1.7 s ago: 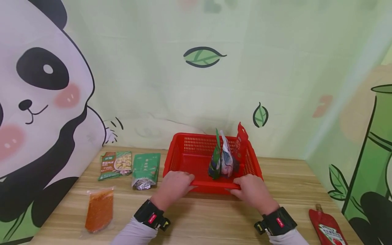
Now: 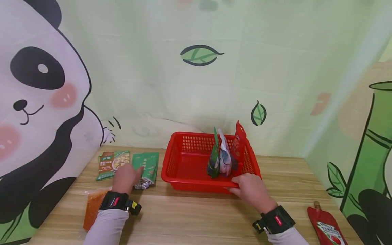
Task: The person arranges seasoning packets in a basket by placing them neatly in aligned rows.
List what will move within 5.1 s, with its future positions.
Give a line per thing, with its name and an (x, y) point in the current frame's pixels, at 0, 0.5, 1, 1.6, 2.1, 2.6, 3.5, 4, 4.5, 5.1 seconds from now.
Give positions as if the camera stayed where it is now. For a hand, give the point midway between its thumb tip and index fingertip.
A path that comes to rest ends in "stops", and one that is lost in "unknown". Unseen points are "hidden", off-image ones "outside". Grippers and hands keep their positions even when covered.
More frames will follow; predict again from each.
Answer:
green stand-up seasoning pouch with silver bottom: (146, 169) (145, 169) (147, 169) (149, 169) (149, 167) (144, 166) (149, 166) (165, 165) (188, 171) (209, 180)
left hand: (141, 169) (144, 172) (144, 170) (146, 171) (148, 170) (146, 166) (151, 171) (167, 170) (189, 174) (206, 182)
right hand: (226, 185) (226, 185) (226, 184) (226, 185) (225, 184) (225, 184) (225, 184) (219, 181) (210, 171) (203, 169)

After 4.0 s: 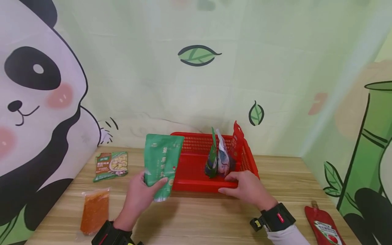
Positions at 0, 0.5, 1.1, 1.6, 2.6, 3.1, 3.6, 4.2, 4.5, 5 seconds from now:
green stand-up seasoning pouch with silver bottom: (162, 166) (186, 172) (207, 181) (208, 180) (215, 164) (212, 162) (207, 160) (199, 157) (199, 159) (197, 162)
left hand: (165, 171) (187, 175) (204, 182) (204, 181) (215, 165) (216, 165) (211, 162) (202, 159) (198, 162) (194, 157)
right hand: (217, 181) (208, 171) (201, 169) (201, 170) unknown

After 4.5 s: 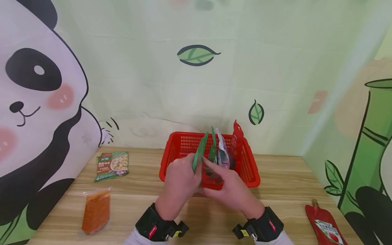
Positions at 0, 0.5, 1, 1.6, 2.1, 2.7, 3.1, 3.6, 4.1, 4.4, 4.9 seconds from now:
green stand-up seasoning pouch with silver bottom: (198, 158) (196, 161) (197, 157) (196, 150) (197, 151) (199, 153) (200, 156) (202, 152) (203, 151) (200, 156) (200, 156)
left hand: (198, 161) (194, 157) (194, 151) (194, 142) (197, 140) (197, 144) (199, 146) (203, 150) (204, 152) (199, 162) (191, 180)
right hand: (198, 170) (214, 181) (220, 184) stops

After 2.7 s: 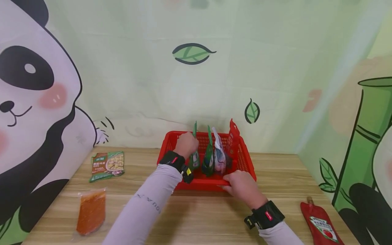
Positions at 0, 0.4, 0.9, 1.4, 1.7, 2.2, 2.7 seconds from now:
left hand: (194, 143) (196, 145) (199, 149) (200, 151) (195, 161) (188, 180) (184, 180)

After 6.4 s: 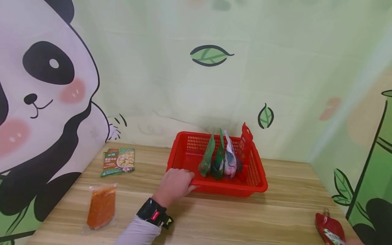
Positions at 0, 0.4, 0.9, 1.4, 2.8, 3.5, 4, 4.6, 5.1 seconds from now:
red Heinz ketchup spout pouch: hidden (312, 221) (287, 203) (265, 192) (232, 180) (232, 180) (227, 187) (223, 188) (219, 190)
left hand: (191, 180) (192, 180) (195, 179) (218, 189) (223, 191) (223, 191) (223, 168) stops

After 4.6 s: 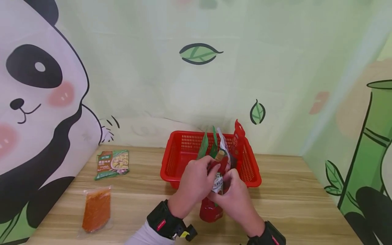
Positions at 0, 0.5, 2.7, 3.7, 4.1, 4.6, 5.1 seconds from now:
red Heinz ketchup spout pouch: (216, 186) (211, 187) (206, 151) (187, 151) (190, 146) (194, 144) (192, 149)
left hand: (216, 163) (215, 162) (205, 162) (188, 137) (190, 132) (193, 137) (192, 139)
right hand: (211, 180) (208, 181) (198, 172) (219, 182) (222, 183) stops

